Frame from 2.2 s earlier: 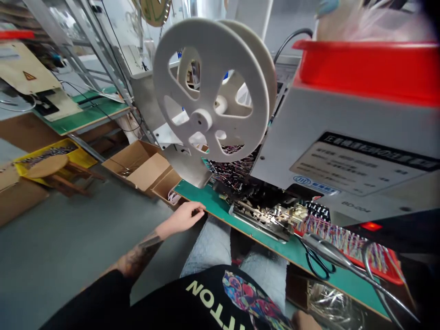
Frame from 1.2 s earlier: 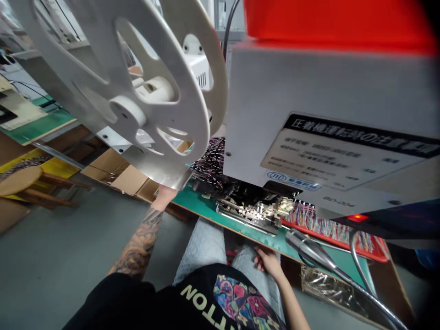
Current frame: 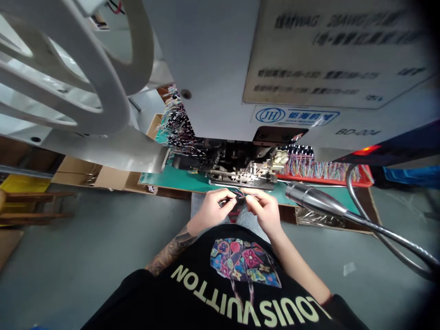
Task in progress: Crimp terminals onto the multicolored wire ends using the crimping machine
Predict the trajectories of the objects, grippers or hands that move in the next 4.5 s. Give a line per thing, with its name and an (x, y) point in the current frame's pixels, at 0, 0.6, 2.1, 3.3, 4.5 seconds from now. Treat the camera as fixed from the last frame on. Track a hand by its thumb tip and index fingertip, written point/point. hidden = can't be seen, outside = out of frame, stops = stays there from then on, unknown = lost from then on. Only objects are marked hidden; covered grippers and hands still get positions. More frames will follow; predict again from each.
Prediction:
short black cable with multicolored wire ends: (239, 196) (242, 188) stops
left hand: (237, 199)/(236, 202) (237, 190)/(241, 193) (235, 191)/(236, 197) (234, 188)/(235, 192) (237, 188)/(240, 191)
right hand: (245, 196)/(240, 192) (245, 178)/(246, 200) (242, 180)/(240, 195) (245, 180)/(246, 192) (246, 177)/(245, 190)

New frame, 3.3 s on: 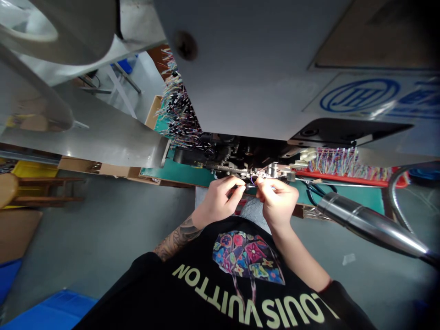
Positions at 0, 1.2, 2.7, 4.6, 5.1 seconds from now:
left hand: (243, 186)/(244, 191) (247, 187)/(250, 189) (246, 186)/(247, 190) (215, 213)/(211, 218) unknown

